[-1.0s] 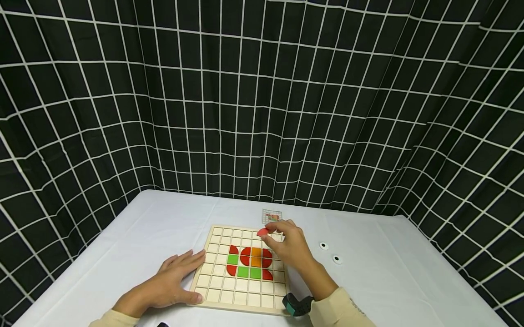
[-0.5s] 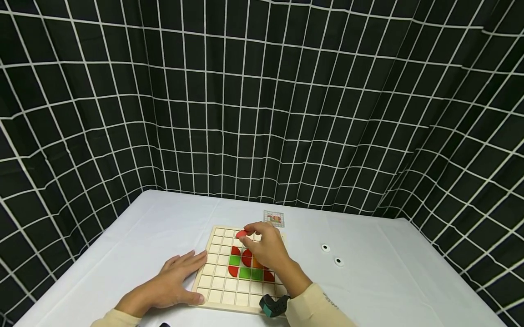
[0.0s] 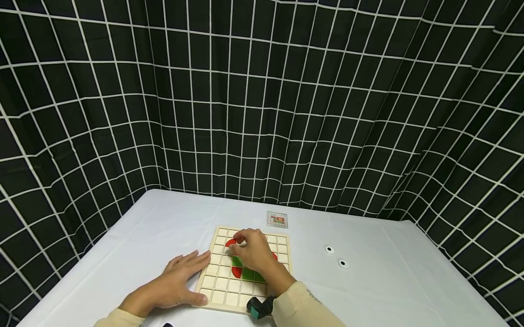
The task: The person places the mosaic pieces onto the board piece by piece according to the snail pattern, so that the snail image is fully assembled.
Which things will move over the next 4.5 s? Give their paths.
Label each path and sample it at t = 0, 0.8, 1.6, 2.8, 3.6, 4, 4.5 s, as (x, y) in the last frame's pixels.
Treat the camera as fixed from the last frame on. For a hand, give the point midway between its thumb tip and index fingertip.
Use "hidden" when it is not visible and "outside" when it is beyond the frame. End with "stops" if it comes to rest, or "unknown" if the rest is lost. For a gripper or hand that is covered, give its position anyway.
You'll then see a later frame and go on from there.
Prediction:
round white eye piece with black pupil: (342, 263) (342, 263) (342, 263) (342, 263) (344, 263) (340, 263) (337, 251)
right hand: (236, 243) (235, 248) (278, 227) (355, 244) (347, 262) (345, 264) (340, 253)

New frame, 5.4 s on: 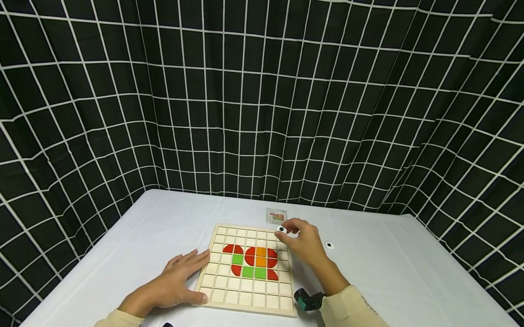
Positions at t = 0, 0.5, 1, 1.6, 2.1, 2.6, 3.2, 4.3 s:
round white eye piece with black pupil: (282, 229) (254, 228) (242, 235) (242, 239) stops
right hand: (284, 232) (256, 230) (245, 237) (244, 240) (246, 241) (253, 231) (293, 219) (339, 236)

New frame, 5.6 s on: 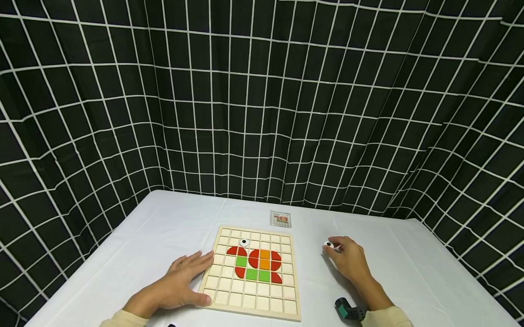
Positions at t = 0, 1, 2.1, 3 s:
round white eye piece with black pupil: (328, 243) (273, 222) (236, 238) (232, 242)
right hand: (332, 244) (274, 223) (238, 238) (239, 236)

